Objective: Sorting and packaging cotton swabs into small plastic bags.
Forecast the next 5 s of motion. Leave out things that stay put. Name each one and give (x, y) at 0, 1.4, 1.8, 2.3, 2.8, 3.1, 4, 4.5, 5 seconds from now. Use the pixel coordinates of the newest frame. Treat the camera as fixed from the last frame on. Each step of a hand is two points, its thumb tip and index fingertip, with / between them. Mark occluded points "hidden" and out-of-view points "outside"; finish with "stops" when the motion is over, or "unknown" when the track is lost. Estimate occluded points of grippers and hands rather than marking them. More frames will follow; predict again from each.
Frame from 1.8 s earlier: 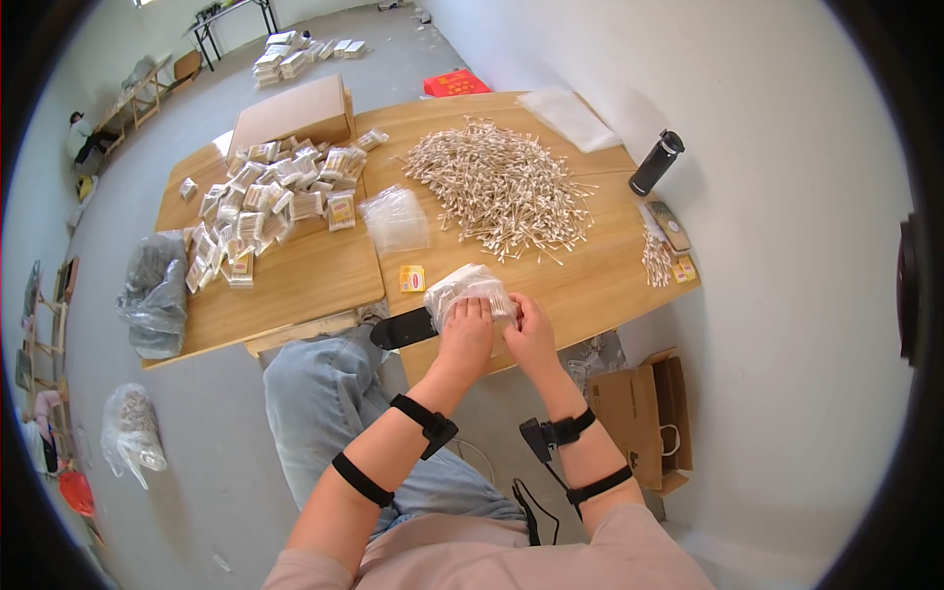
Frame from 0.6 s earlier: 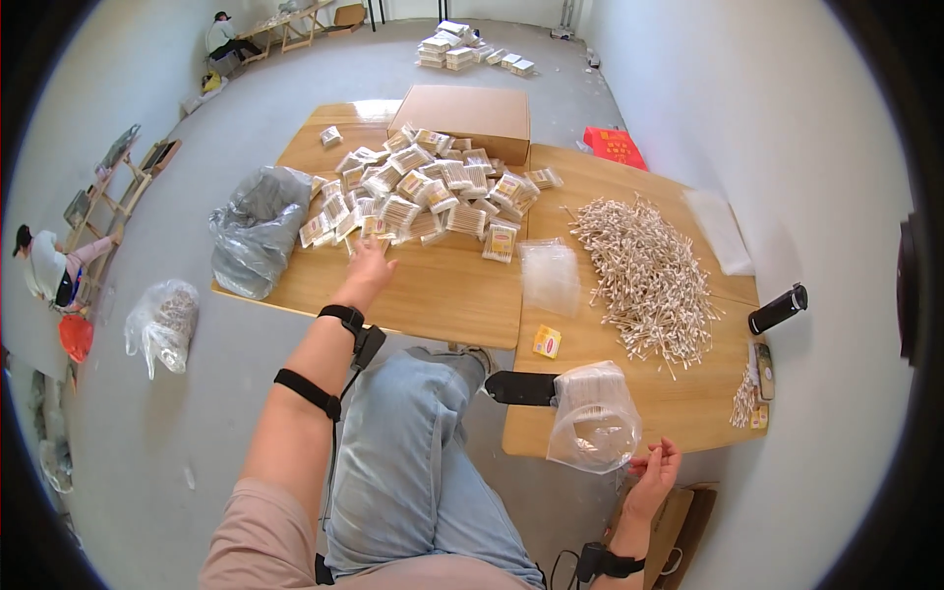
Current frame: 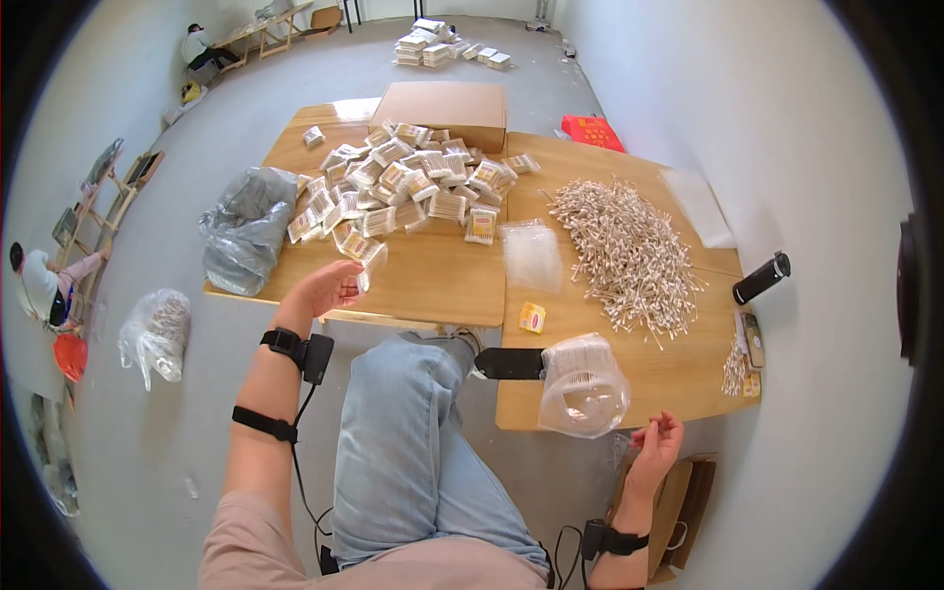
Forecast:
clear plastic zip bag: (583, 385) (581, 371) (581, 380) (578, 384) (593, 383) (587, 381) (573, 354) (572, 359) (574, 367)
small pack of cotton swabs: (370, 264) (579, 371) (579, 375) (577, 381) (581, 381) (581, 381) hidden hidden hidden
small pack of cotton swabs: (351, 243) (351, 243) (351, 243) (343, 251) (541, 428) (583, 447) (589, 370) (582, 364) (580, 367)
left hand: (358, 270)/(362, 266) (563, 393)/(563, 371) (401, 270)/(391, 250) (353, 256)/(337, 243) (511, 367)/(542, 393) (544, 388)/(545, 390) (579, 386)/(587, 357) (585, 388)/(586, 366) (564, 396)/(570, 382)
right hand: (656, 423)/(662, 412) (575, 395)/(566, 372) (586, 402)/(575, 380) (624, 427)/(617, 414) (542, 442)/(531, 417) (582, 450)/(580, 426) (605, 379)/(601, 362) (604, 389)/(598, 364) (600, 399)/(597, 375)

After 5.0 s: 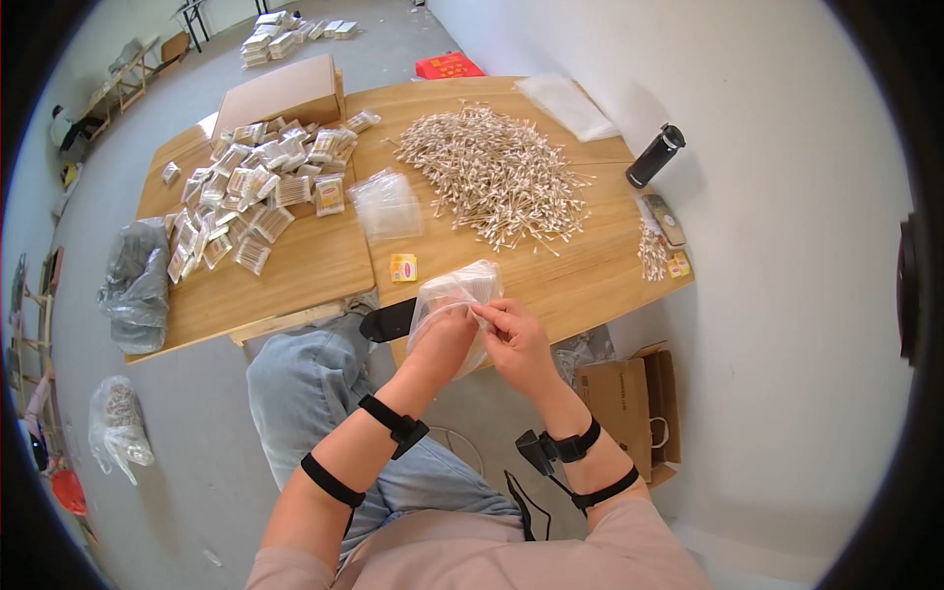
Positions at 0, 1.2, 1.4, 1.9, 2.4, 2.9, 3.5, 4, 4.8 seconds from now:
clear plastic zip bag: (454, 305) (469, 321) (473, 318) (466, 329) (457, 334) (449, 337) (465, 316) (451, 316) (453, 325)
left hand: (460, 337)/(462, 321) (417, 305)/(400, 300) (420, 309)/(404, 301) (408, 312)/(398, 303) (407, 311)/(408, 286) (407, 305)/(403, 299) (437, 331)/(419, 319) (434, 322)/(433, 326) (481, 345)/(470, 343)
right hand: (489, 330)/(474, 307) (538, 282)/(526, 269) (543, 296)/(531, 282) (535, 297)/(534, 281) (533, 327)/(526, 294) (486, 338)/(496, 288) (468, 300)/(470, 283) (488, 324)/(487, 306) (468, 324)/(442, 307)

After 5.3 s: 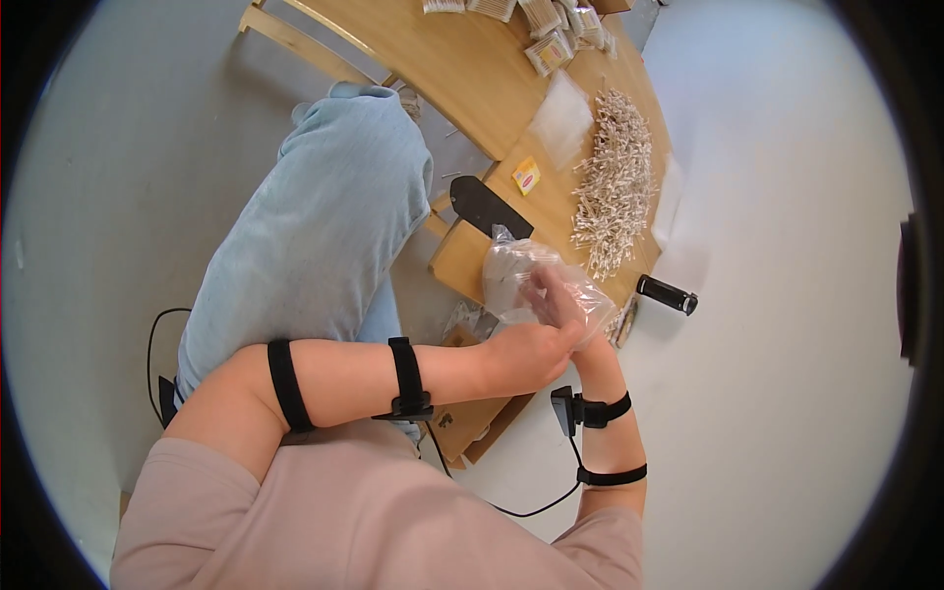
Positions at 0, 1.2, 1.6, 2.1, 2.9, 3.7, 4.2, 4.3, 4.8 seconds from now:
clear plastic zip bag: (538, 286) (546, 284) (542, 286) (539, 285) (547, 278) (534, 272) (530, 271) (531, 269) (523, 260)
left hand: (566, 356)/(564, 344) (568, 344)/(561, 332) (568, 343)/(563, 331) (566, 347)/(563, 335) (556, 261)/(575, 225) (529, 261)/(538, 234) (521, 251)/(523, 238) (521, 248)/(520, 239) (524, 241)/(521, 233)
right hand: (528, 296)/(530, 279) (550, 280)/(554, 266) (530, 303)/(530, 285) (568, 302)/(566, 284) (571, 314)/(584, 296) (528, 280)/(549, 261) (519, 280)/(539, 259) (519, 274)/(534, 255) (526, 251)/(539, 237)

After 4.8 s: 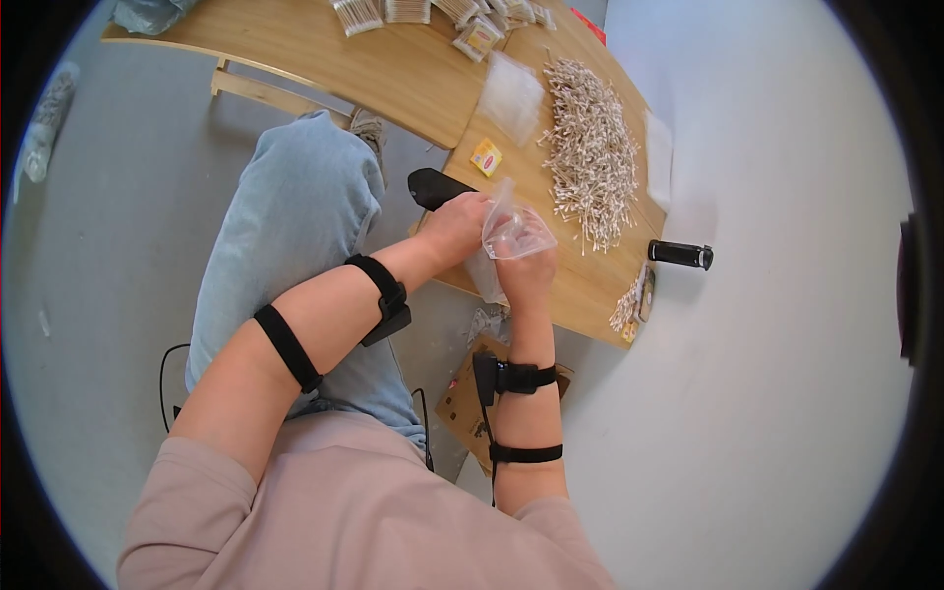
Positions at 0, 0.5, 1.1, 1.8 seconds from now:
clear plastic zip bag: (503, 242) (498, 240) (524, 247) (510, 247)
left hand: (501, 224)/(498, 217) (506, 210)/(506, 213) (501, 244)/(504, 202) (505, 270)/(512, 219)
right hand: (501, 231)/(511, 214) (495, 233)/(504, 223) (552, 238)/(549, 228) (512, 243)/(514, 233)

